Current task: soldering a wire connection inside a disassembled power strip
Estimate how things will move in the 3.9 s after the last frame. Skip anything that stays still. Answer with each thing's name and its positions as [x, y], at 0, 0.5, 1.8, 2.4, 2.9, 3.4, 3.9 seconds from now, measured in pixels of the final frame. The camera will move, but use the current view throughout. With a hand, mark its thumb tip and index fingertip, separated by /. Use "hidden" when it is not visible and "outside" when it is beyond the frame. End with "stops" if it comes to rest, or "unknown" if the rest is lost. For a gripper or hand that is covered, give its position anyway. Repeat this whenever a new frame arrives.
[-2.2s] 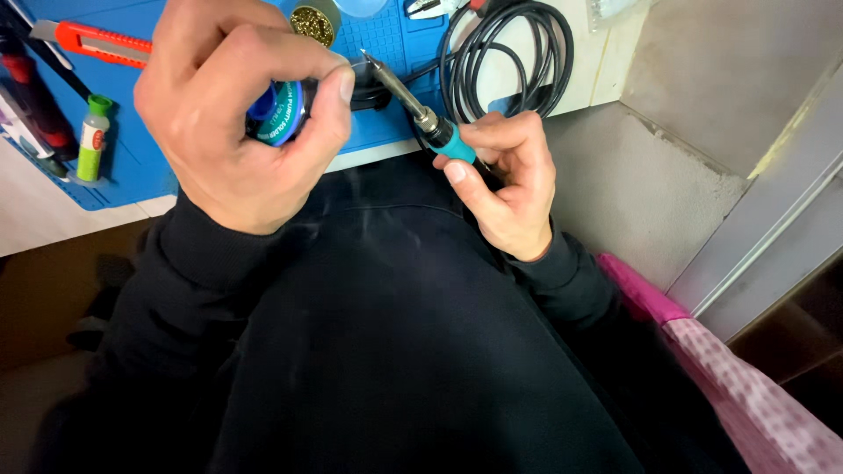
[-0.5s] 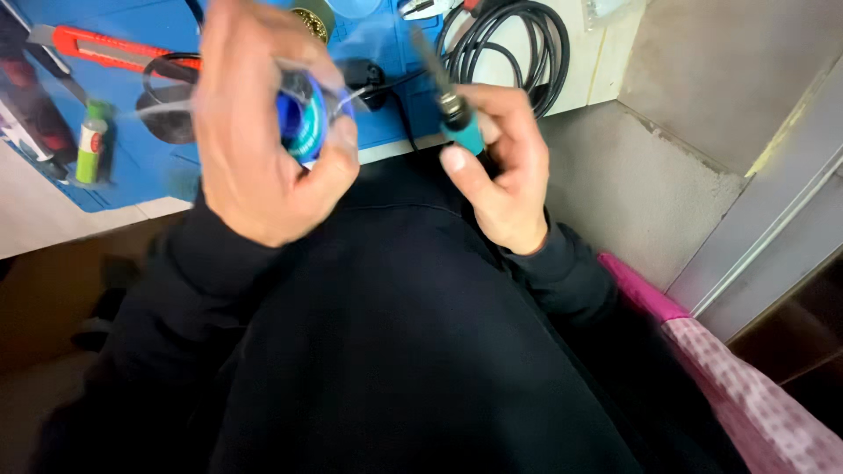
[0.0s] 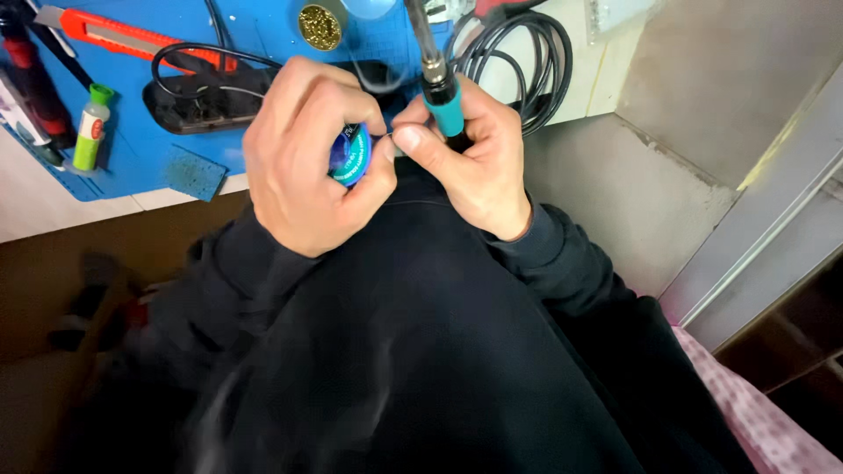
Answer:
soldering iron with teal grip: [444, 101] [433, 111] [438, 148] [440, 149] [438, 152] [448, 139] [434, 100]
blue spool of solder wire: [348, 154] [310, 182] [239, 101] [248, 100] [266, 105] [245, 107] [350, 151]
left hand: [377, 129]/[368, 130] [360, 152]/[364, 148] [298, 44]/[285, 78] [305, 47]/[288, 73] [319, 41]/[305, 67] [315, 76]/[303, 99] [377, 132]/[367, 124]
right hand: [402, 133]/[403, 129] [400, 137]/[405, 145] [429, 168]/[445, 146] [430, 170]/[444, 148] [429, 173]/[444, 150] [438, 159]/[451, 143] [403, 130]/[398, 122]

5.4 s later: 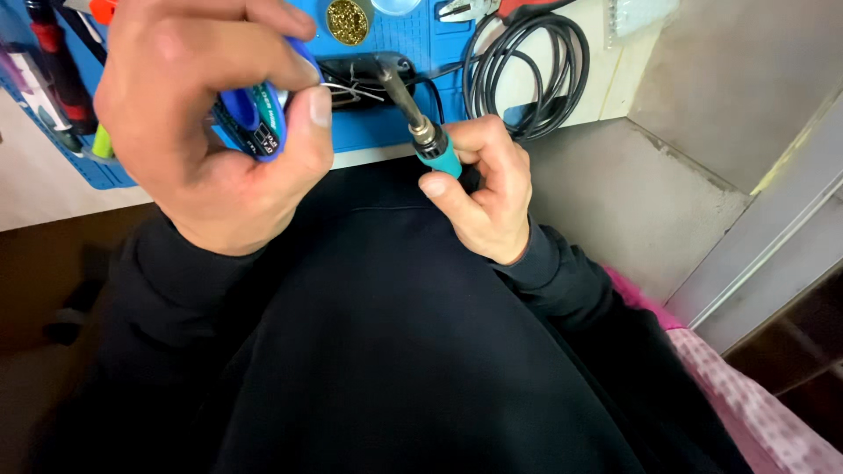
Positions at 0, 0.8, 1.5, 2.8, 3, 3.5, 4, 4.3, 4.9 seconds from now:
soldering iron with teal grip: [437, 153] [435, 152] [436, 151] [439, 150] [439, 150] [439, 151] [440, 123] [428, 120] [413, 141]
blue spool of solder wire: [257, 116] [271, 86] [289, 83] [308, 89] [310, 89] [296, 85] [232, 62] [214, 69] [188, 85]
left hand: [303, 58]/[296, 76] [324, 26]/[308, 57] [341, 28]/[324, 54] [363, 38]/[351, 61] [362, 36]/[348, 61] [355, 41]/[341, 62] [248, 79]/[216, 36] [220, 71]/[201, 48] [206, 48]/[204, 52]
right hand: [430, 179]/[440, 153] [449, 168]/[411, 151] [450, 168]/[412, 150] [436, 166]/[440, 159] [438, 168]/[438, 157] [437, 169]/[438, 153] [462, 142]/[430, 129] [439, 140]/[425, 126] [425, 155]/[415, 132]

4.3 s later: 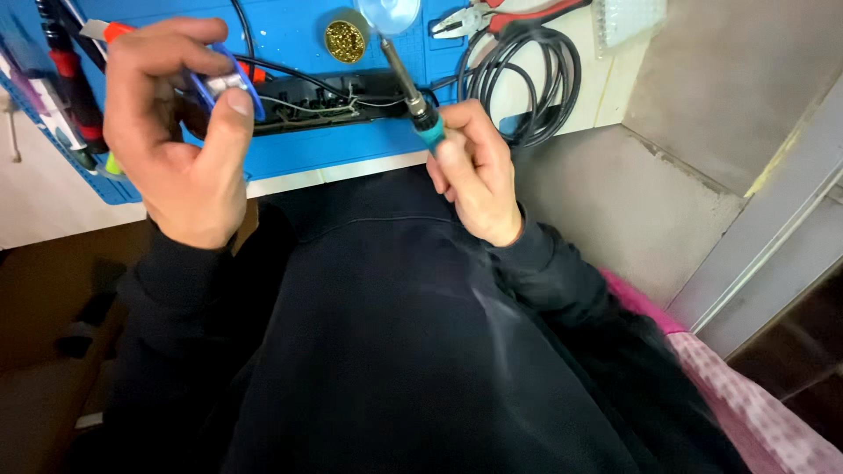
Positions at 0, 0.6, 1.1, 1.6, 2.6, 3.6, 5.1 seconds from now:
soldering iron with teal grip: [429, 129] [416, 150] [426, 167] [436, 179] [456, 202] [419, 154] [422, 160]
blue spool of solder wire: [225, 86] [201, 101] [214, 101] [252, 40] [260, 56] [343, 173] [249, 141]
left hand: [231, 88]/[213, 66] [218, 66]/[216, 70] [253, 74]/[244, 74] [273, 61]/[210, 9] [278, 65]/[235, 9] [407, 170]/[359, 126] [319, 70]/[308, 92]
right hand: [441, 148]/[427, 135] [428, 162]/[418, 141] [417, 184]/[438, 158] [459, 185]/[430, 166] [483, 195]/[413, 209] [380, 168]/[392, 163] [412, 177]/[416, 145]

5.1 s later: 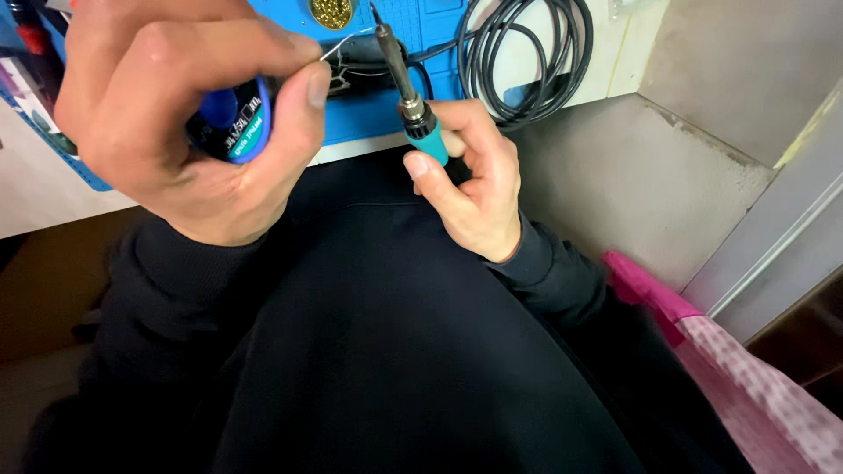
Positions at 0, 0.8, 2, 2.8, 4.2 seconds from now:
blue spool of solder wire: [232, 118] [234, 106] [235, 99] [237, 98] [252, 98]
left hand: [305, 36]/[294, 62] [298, 22]/[293, 57] [302, 17]/[296, 49] [303, 16]/[294, 47] [321, 15]/[310, 53]

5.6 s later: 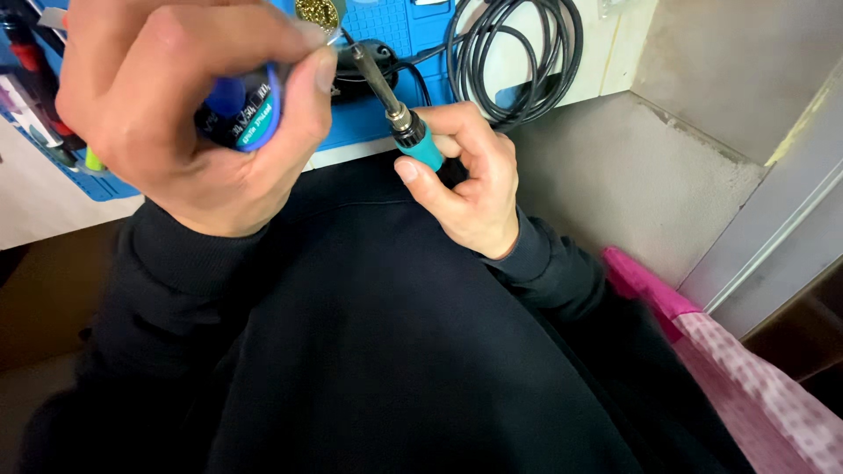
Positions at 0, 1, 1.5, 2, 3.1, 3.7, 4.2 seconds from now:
soldering iron with teal grip: [418, 144] [438, 121] [431, 148] [441, 99] [388, 132] [383, 127] [404, 123]
blue spool of solder wire: [241, 107] hidden hidden hidden outside stops
gold tin of brass wool tip cleaner: [317, 12] [317, 12] [317, 12] hidden [259, 8] [277, 38] [290, 62]
right hand: [404, 160]/[411, 124] [448, 129]/[413, 137] [453, 150]/[410, 147] [474, 141]/[449, 132] [411, 177]/[403, 145] [395, 165]/[392, 144] [410, 147]/[426, 125]

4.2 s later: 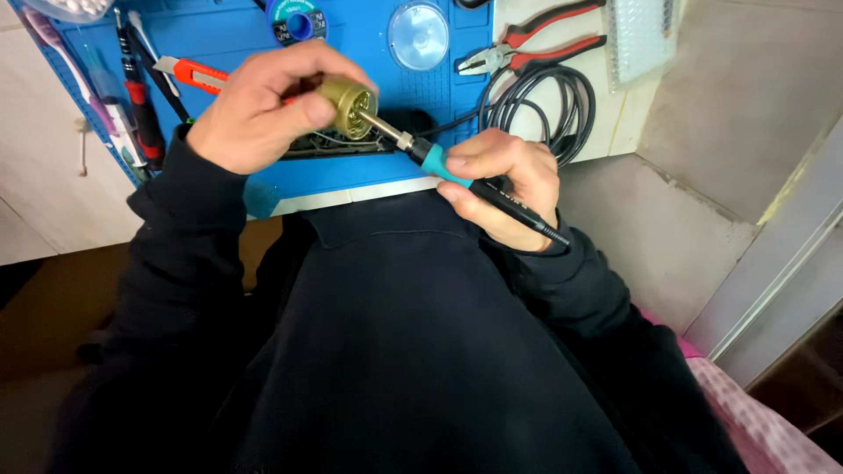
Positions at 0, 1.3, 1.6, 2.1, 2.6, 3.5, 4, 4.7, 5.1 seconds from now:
soldering iron with teal grip: [440, 162] [458, 175] [465, 166] [508, 236] [499, 263] [481, 218] [471, 214] [477, 212] [511, 251]
gold tin of brass wool tip cleaner: [348, 107] [375, 104] [376, 92] [363, 107] [400, 175] [383, 138] [389, 135] [391, 130] [370, 77]
left hand: [342, 110]/[366, 85] [367, 120]/[375, 78] [367, 112]/[373, 60] [338, 127]/[327, 51] [370, 200]/[393, 126] [372, 157]/[388, 103] [358, 119]/[398, 109] [368, 111]/[406, 112] [368, 109]/[336, 42]
right hand: [443, 183]/[459, 165] [462, 193]/[479, 177] [468, 194]/[482, 177] [508, 268]/[536, 240] [496, 297]/[520, 273] [494, 243]/[510, 220] [473, 243]/[493, 220] [472, 239]/[494, 220] [513, 285]/[528, 263]

